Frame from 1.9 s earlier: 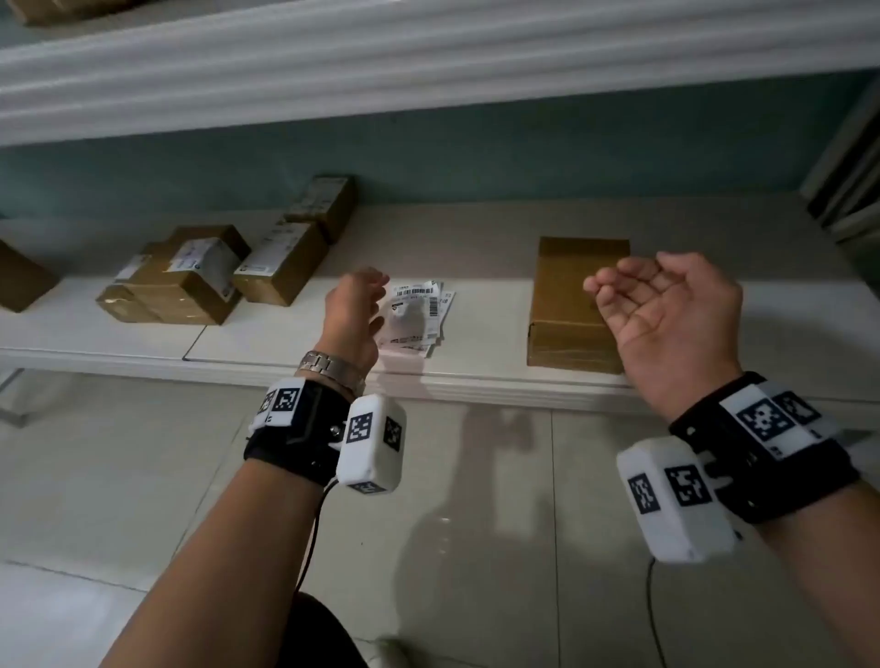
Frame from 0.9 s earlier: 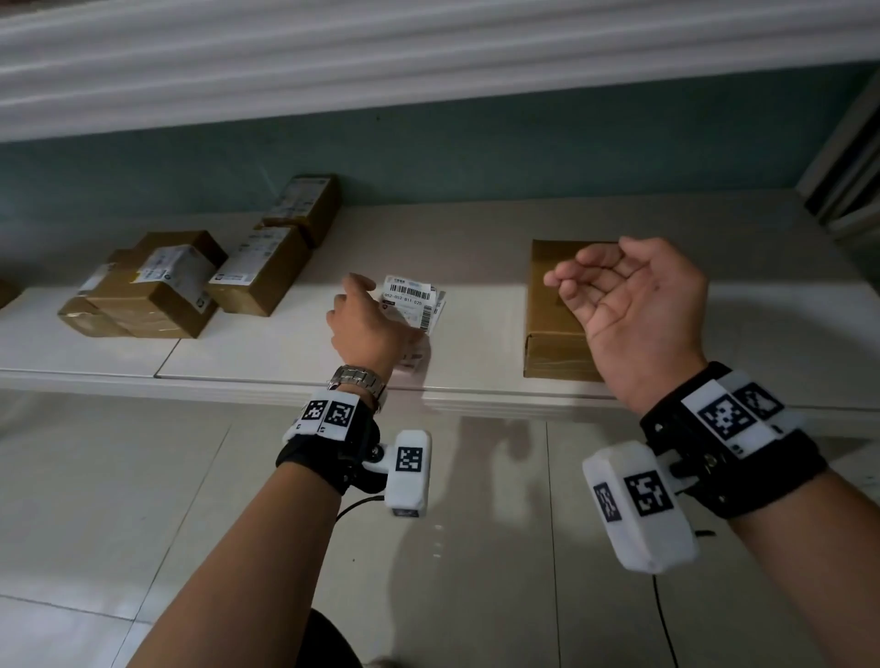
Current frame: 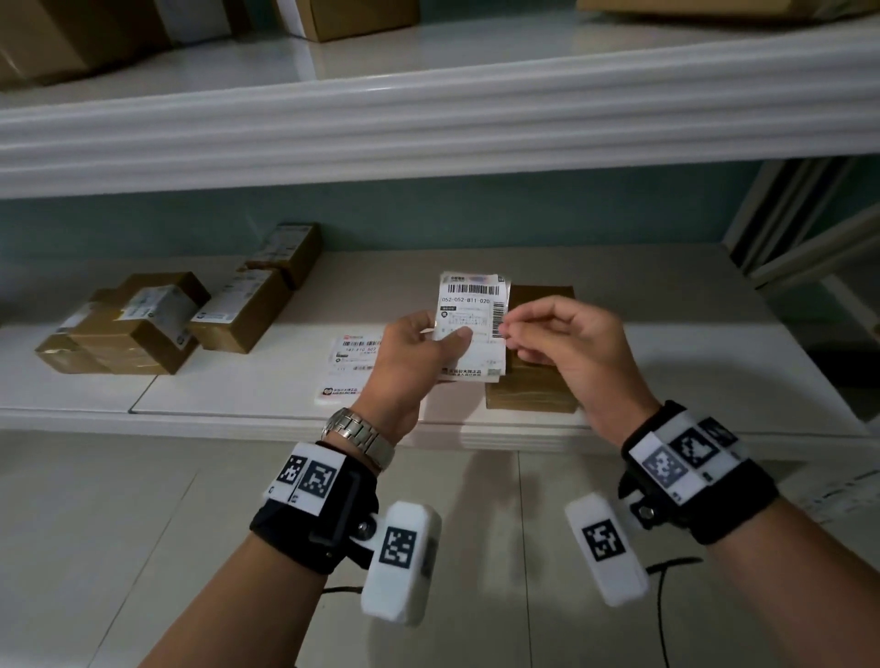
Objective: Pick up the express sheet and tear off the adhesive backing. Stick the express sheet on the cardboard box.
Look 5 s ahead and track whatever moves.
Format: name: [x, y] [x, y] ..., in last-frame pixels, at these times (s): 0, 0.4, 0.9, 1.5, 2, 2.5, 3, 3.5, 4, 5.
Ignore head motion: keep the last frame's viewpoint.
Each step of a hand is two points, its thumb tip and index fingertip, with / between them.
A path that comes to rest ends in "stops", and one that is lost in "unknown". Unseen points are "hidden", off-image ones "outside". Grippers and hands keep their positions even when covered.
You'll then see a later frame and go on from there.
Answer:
white printed express sheet: [470, 326] [466, 309] [488, 299] [502, 313] [507, 305] [503, 291] [556, 271] [514, 279] [478, 305] [512, 315]
white adhesive backing paper: hidden hidden hidden hidden [476, 314] [417, 302] [380, 356] hidden hidden hidden
left hand: [466, 334]/[466, 326] [457, 315]/[454, 316] [487, 357]/[472, 314] [477, 342]/[479, 346] [470, 338]/[470, 337] [381, 319]/[382, 317] [345, 344]/[334, 355] [481, 288]/[469, 271] [470, 290]/[451, 261] [505, 300]/[513, 295]
right hand: [512, 330]/[510, 321] [498, 360]/[492, 341] [497, 347]/[497, 341] [491, 350]/[491, 346] [496, 341]/[499, 323] [545, 308]/[545, 291] [557, 304]/[560, 276] [525, 322]/[524, 302] [526, 348]/[516, 344] [521, 360]/[513, 315]

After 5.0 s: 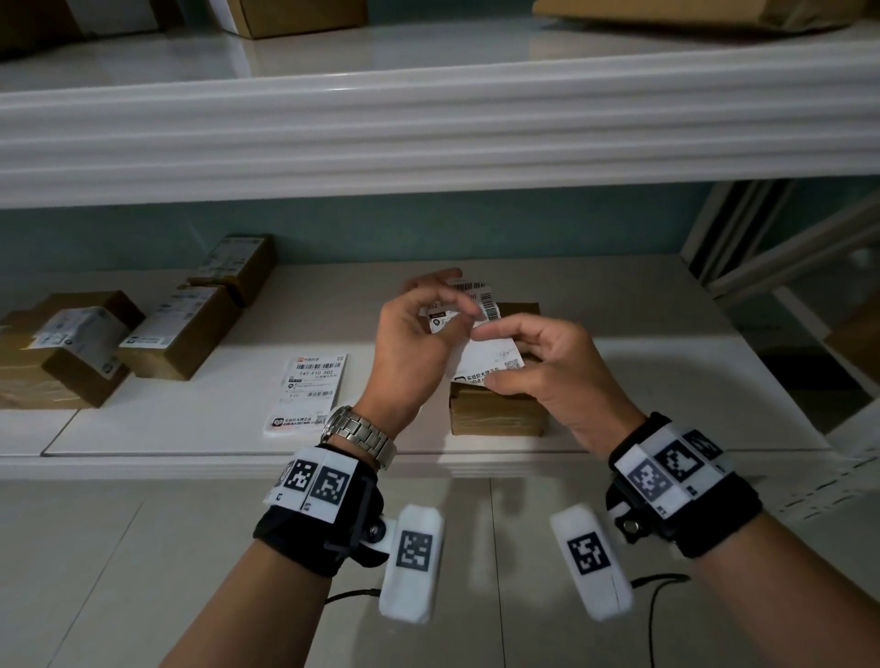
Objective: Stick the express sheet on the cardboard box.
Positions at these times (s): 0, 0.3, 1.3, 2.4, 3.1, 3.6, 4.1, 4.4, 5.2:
white printed express sheet: [476, 337] [472, 329] [485, 336] [495, 328] stops
left hand: [468, 321]/[476, 316] [475, 331]/[452, 274] [513, 379]/[490, 296] [489, 374]/[481, 280] [490, 373]/[484, 280] [490, 379]/[482, 280] [488, 377]/[482, 278] [471, 378]/[481, 279] [486, 366]/[479, 282]
right hand: [486, 386]/[476, 338] [490, 380]/[487, 325] [500, 341]/[505, 297] [514, 373]/[518, 280] [509, 371]/[521, 281] [499, 380]/[519, 282] [505, 382]/[518, 281] [522, 374]/[520, 282] [516, 384]/[517, 284]

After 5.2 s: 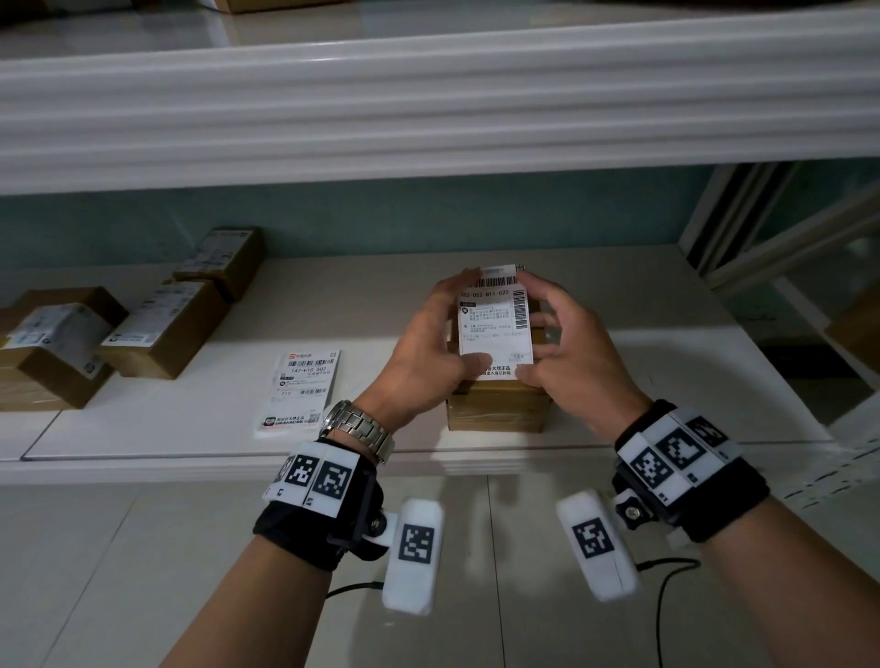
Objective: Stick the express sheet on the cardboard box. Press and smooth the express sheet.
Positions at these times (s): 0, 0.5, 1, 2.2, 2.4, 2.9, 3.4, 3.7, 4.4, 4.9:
white printed express sheet: [495, 324] [496, 322] [496, 320] [489, 325] [485, 326] [494, 334] [489, 338] [489, 338] [488, 346] [490, 352]
left hand: [484, 362]/[476, 274] [502, 365]/[479, 271] [507, 366]/[485, 274] [500, 361]/[485, 296] [496, 353]/[486, 292] [490, 338]/[485, 283] [486, 342]/[481, 287] [487, 343]/[478, 289] [485, 344]/[438, 264] [485, 351]/[437, 285]
right hand: [515, 379]/[516, 276] [522, 366]/[518, 273] [506, 372]/[520, 271] [510, 356]/[520, 313] [509, 358]/[519, 311] [518, 340]/[516, 319] [514, 355]/[520, 325] [511, 355]/[521, 322] [512, 356]/[527, 318] [512, 351]/[546, 345]

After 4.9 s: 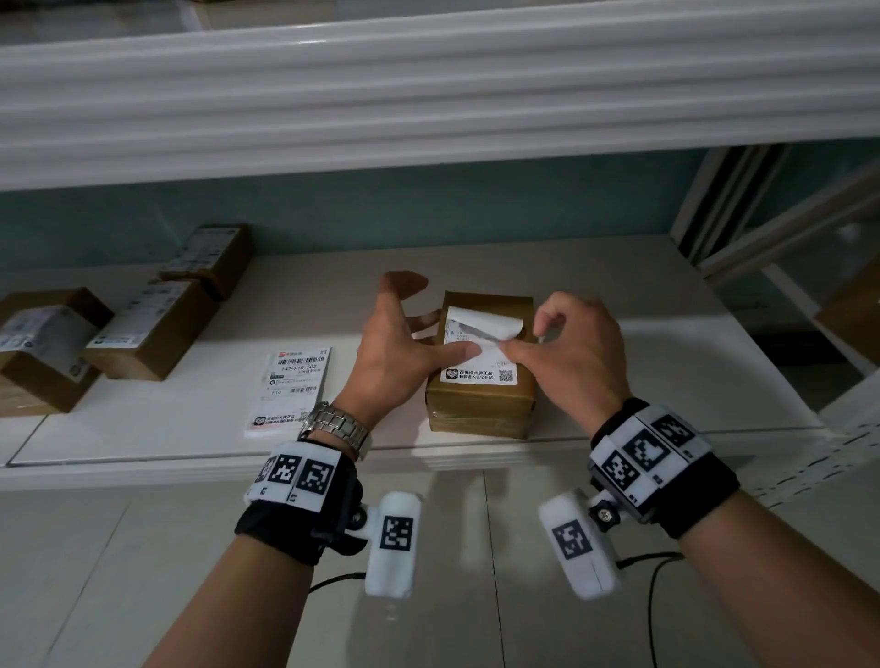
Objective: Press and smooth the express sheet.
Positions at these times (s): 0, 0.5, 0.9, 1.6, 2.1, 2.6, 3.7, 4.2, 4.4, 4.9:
left hand: [474, 344]/[425, 279] [461, 348]/[464, 337] [460, 382]/[466, 331] [473, 357]/[492, 337] [477, 348]/[495, 306] [480, 355]/[479, 330] [475, 347]/[479, 298] [488, 348]/[463, 283] [486, 347]/[444, 286] [469, 338]/[450, 293]
right hand: [502, 344]/[536, 337] [494, 339]/[499, 326] [486, 364]/[500, 312] [487, 379]/[500, 317] [486, 379]/[503, 305] [491, 382]/[495, 322] [486, 374]/[495, 293] [480, 376]/[493, 291] [475, 374]/[497, 293] [504, 356]/[509, 298]

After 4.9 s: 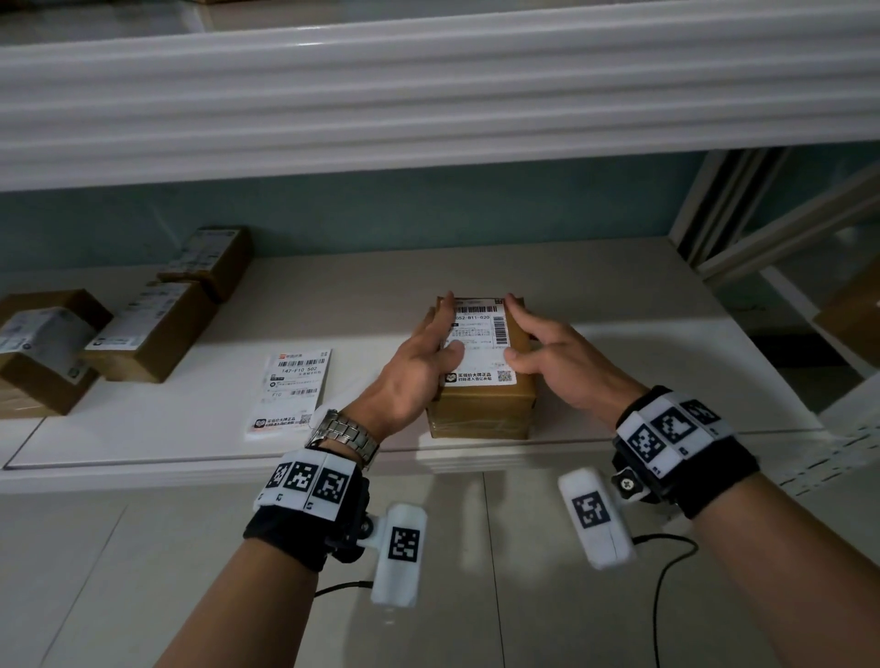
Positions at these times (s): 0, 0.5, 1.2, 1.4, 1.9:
left hand: [472, 341]/[451, 295] [476, 371]/[447, 297] [455, 391]/[447, 304] [457, 387]/[448, 302] [458, 371]/[447, 299]
right hand: [506, 358]/[511, 300] [486, 369]/[509, 301] [494, 367]/[503, 300] [490, 368]/[503, 298] [496, 353]/[499, 298]

